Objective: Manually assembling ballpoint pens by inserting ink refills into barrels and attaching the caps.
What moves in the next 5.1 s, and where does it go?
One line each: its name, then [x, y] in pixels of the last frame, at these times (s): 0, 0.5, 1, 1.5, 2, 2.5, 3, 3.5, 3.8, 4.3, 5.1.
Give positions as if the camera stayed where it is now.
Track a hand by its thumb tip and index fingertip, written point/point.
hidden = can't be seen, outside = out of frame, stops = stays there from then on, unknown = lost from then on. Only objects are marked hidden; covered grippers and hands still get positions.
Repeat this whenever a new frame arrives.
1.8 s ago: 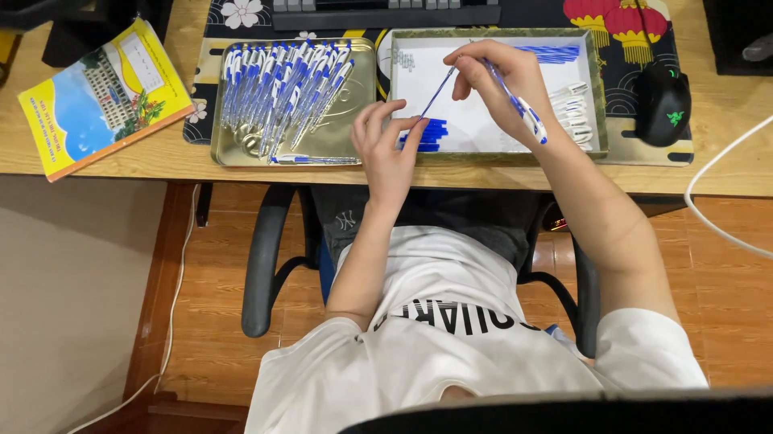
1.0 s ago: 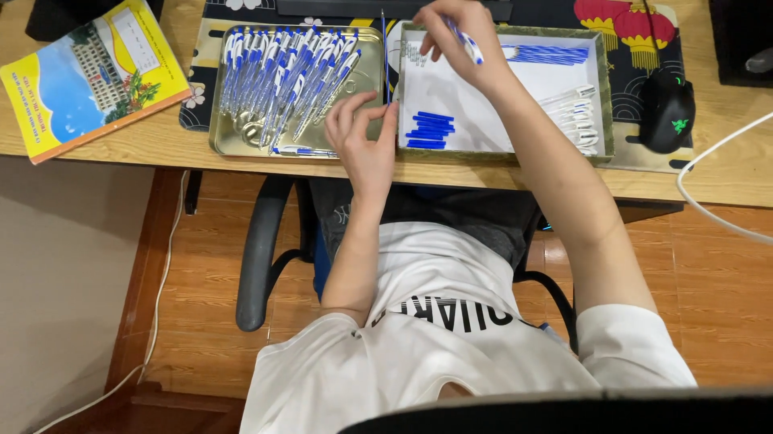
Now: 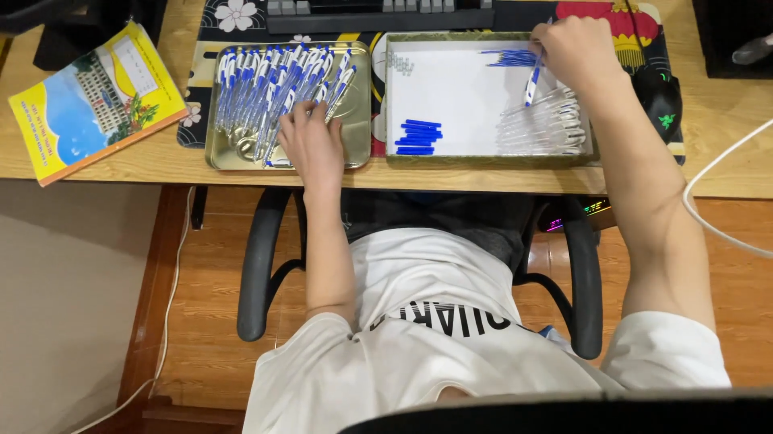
blue and white ballpoint pen: [534, 75] [549, 139] [535, 170] [554, 185] [540, 203] [524, 183] [491, 169] [520, 179] [507, 177] [541, 168] [534, 171]
clear pen with white clip: hidden hidden hidden [472, 155] [482, 154] [447, 115] [433, 114] [444, 117] [460, 128] [506, 120] [499, 123]
blue pen plunger: hidden hidden hidden hidden hidden [410, 102] [402, 117] [409, 115] [432, 123] [433, 137] [429, 133]
left hand: [336, 120]/[325, 103] [343, 122]/[333, 109] [334, 117]/[332, 114] [438, 163]/[447, 153] [477, 162]/[490, 145] [420, 109]/[420, 94] [415, 120]/[413, 106] [423, 121]/[422, 104] [444, 129]/[444, 116] [437, 133]/[441, 127] [433, 150]/[432, 139]
right hand: [535, 41]/[541, 40] [514, 93]/[505, 97] [496, 131]/[487, 128] [505, 139]/[496, 130] [494, 149]/[478, 139] [485, 137]/[492, 117] [444, 124]/[443, 115] [479, 120]/[466, 110] [469, 137]/[468, 132] [505, 126]/[510, 120] [499, 132]/[501, 125]

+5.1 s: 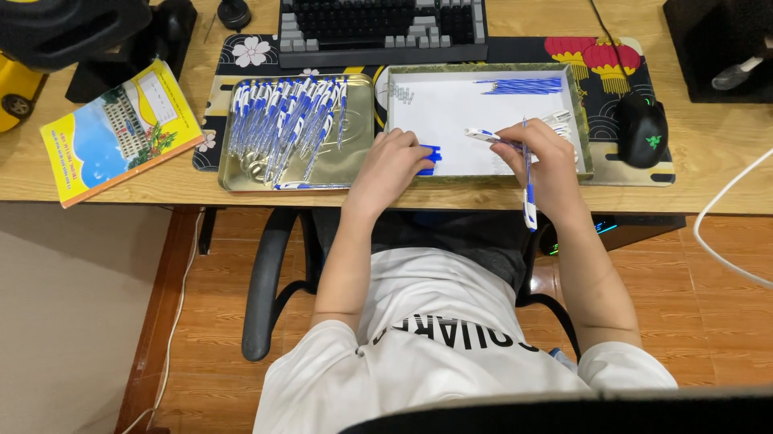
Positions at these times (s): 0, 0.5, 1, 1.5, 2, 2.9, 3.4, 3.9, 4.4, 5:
blue and white ballpoint pen: [528, 181] [530, 178] [495, 141] [549, 78] [548, 117] [502, 114] [448, 82] [452, 103] [520, 91] [532, 130]
clear pen with white clip: [493, 137] [472, 146] [467, 82] [480, 40] [539, 123] hidden hidden hidden hidden hidden
thin blue ink refill: hidden hidden hidden [452, 89] [414, 85] [433, 98] [381, 91] [390, 84] [501, 54] [517, 82]
left hand: [433, 165]/[432, 155] [448, 150]/[458, 127] [449, 132]/[447, 109] [440, 125]/[441, 114] [416, 122]/[417, 112] [418, 128]/[417, 116] [390, 128]/[389, 118] [396, 126]/[398, 123] [351, 125]/[351, 115] [357, 127]/[359, 118]
right hand: [494, 146]/[495, 139] [496, 135]/[488, 124] [459, 88]/[456, 85] [501, 7]/[505, 22] [545, 91]/[529, 92] [454, 77]/[438, 70] [429, 69]/[441, 84] [392, 85]/[386, 93] [522, 68]/[530, 65] [542, 97]/[536, 101]

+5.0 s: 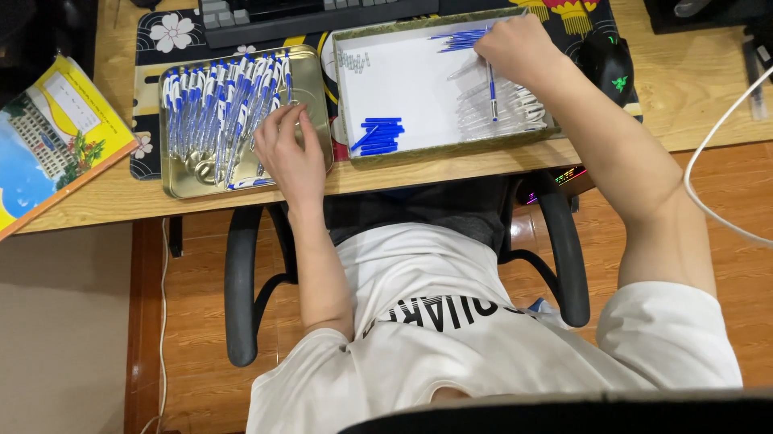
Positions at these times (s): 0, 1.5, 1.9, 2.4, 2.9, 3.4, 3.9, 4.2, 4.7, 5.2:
blue and white ballpoint pen: [493, 90] [491, 171] [541, 161] [500, 179] [539, 167] [557, 162] [521, 179] [521, 174] [489, 189] [511, 228]
clear pen with white clip: hidden [426, 162] [421, 166] [419, 133] [429, 130] [433, 123] [445, 137] [442, 135] [436, 125] [423, 121]
blue pen plunger: hidden [446, 142] [400, 135] [386, 121] [392, 119] [386, 127] [410, 141] [412, 144] [429, 158] [474, 191]
left hand: [303, 116]/[304, 105] [428, 165]/[437, 143] [416, 156]/[414, 136] [407, 130]/[403, 114] [413, 127]/[409, 112] [410, 130]/[403, 117] [436, 143]/[425, 131] [440, 144]/[428, 133] [445, 147]/[437, 141] [433, 139]/[436, 128]
right hand: [499, 53]/[494, 58] [447, 149]/[448, 137] [491, 129]/[445, 138] [437, 154]/[435, 146] [455, 144]/[452, 146] [478, 138]/[464, 144] [459, 141]/[458, 136] [460, 139]/[458, 136] [455, 151]/[447, 133] [471, 200]/[477, 187]

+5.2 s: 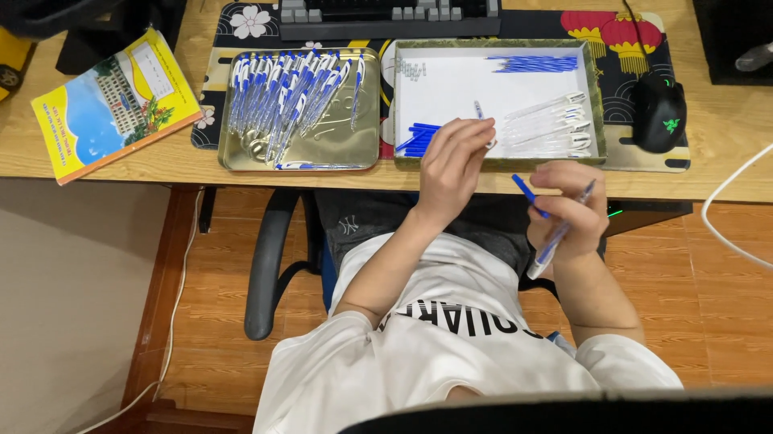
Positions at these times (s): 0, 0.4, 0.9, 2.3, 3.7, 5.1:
blue and white ballpoint pen: [558, 233] [463, 169] [452, 159] [601, 97] [459, 41] [647, 96]
clear pen with white clip: [483, 123] [397, 123] [380, 106] [529, 36] hidden hidden
blue pen plunger: [527, 192] [429, 139] [416, 132] hidden hidden hidden
thin blue ink refill: hidden hidden hidden [434, 79] [396, 60] hidden
black computer mouse: [658, 112] [658, 112] [658, 112] [658, 112] [658, 112] [654, 90]
left hand: [489, 142]/[495, 131] [405, 120]/[400, 108] [379, 117]/[368, 107] [437, 118]/[437, 118] [404, 107]/[404, 106] [342, 118]/[333, 99]
right hand: [523, 200]/[529, 189] [437, 146]/[435, 136] [416, 140]/[414, 137] [544, 71]/[549, 61] [436, 23]/[450, 52] [639, 65]/[639, 55]

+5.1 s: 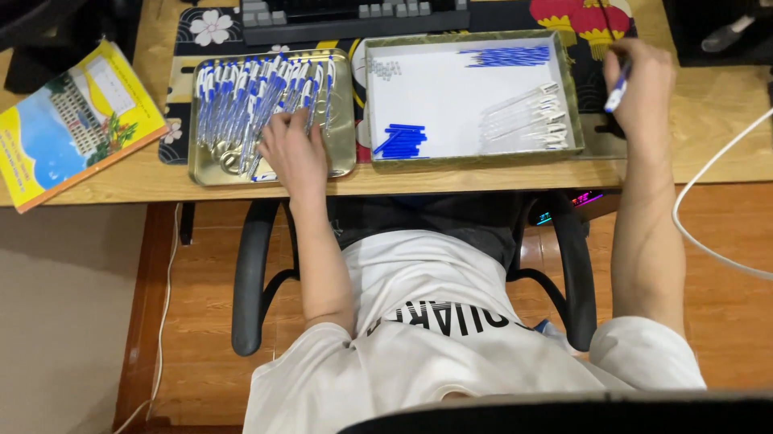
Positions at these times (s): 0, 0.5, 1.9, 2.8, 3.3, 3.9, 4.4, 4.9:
blue and white ballpoint pen: [618, 87] [618, 115] [606, 134] [541, 207] [578, 182] [527, 187] [497, 181] [475, 185]
clear pen with white clip: hidden hidden [356, 105] [449, 170] [442, 167] [434, 137] [424, 137] [422, 131]
blue pen plunger: hidden hidden hidden [466, 152] [435, 143] [397, 139] [391, 146] [419, 137]
black computer mouse: [626, 82] [627, 102] [620, 98] [627, 107] stops
left hand: [315, 124]/[304, 105] [315, 126]/[307, 111] [342, 141]/[343, 112] [460, 175]/[458, 146] [441, 162]/[447, 140] [421, 142]/[413, 126] [416, 146]/[406, 138] [422, 135]/[423, 126]
right hand: [610, 56]/[609, 46] [609, 93]/[622, 75] [624, 82]/[615, 77] [496, 152]/[474, 142] [508, 144]/[509, 139] [453, 148]/[452, 141] [437, 141]/[439, 139] [449, 140]/[434, 125]

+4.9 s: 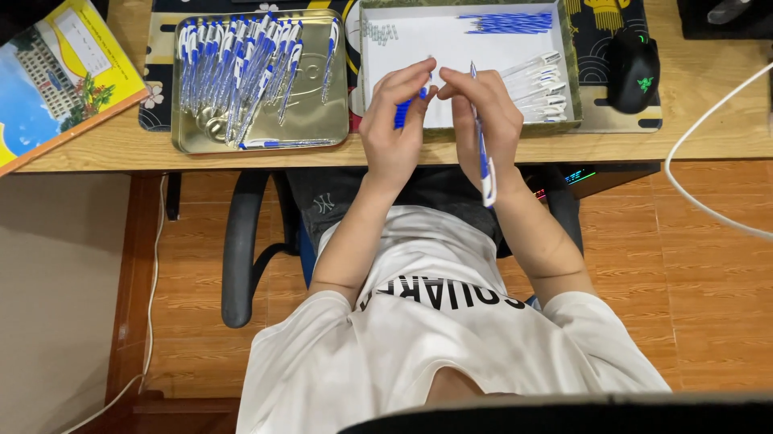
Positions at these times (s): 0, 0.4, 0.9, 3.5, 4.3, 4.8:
blue and white ballpoint pen: [482, 145] [486, 134] [429, 128] [559, 63] [529, 89] [473, 20]
clear pen with white clip: [426, 87] [391, 73] [348, 56] [543, 58] hidden hidden
blue pen plunger: [423, 93] [448, 92] [395, 102] hidden hidden hidden
thin blue ink refill: hidden hidden hidden [375, 40] [427, 48] [359, 40]
left hand: [426, 92]/[427, 81] [418, 82]/[437, 72] [343, 61]/[344, 43] [377, 79]/[379, 68] [402, 90]/[402, 77] [359, 82]/[356, 70]
right hand: [456, 95]/[440, 78] [456, 89]/[451, 83] [391, 107]/[387, 102] [537, 41]/[534, 38] [478, 50]/[456, 34] [428, 11]/[440, 30]

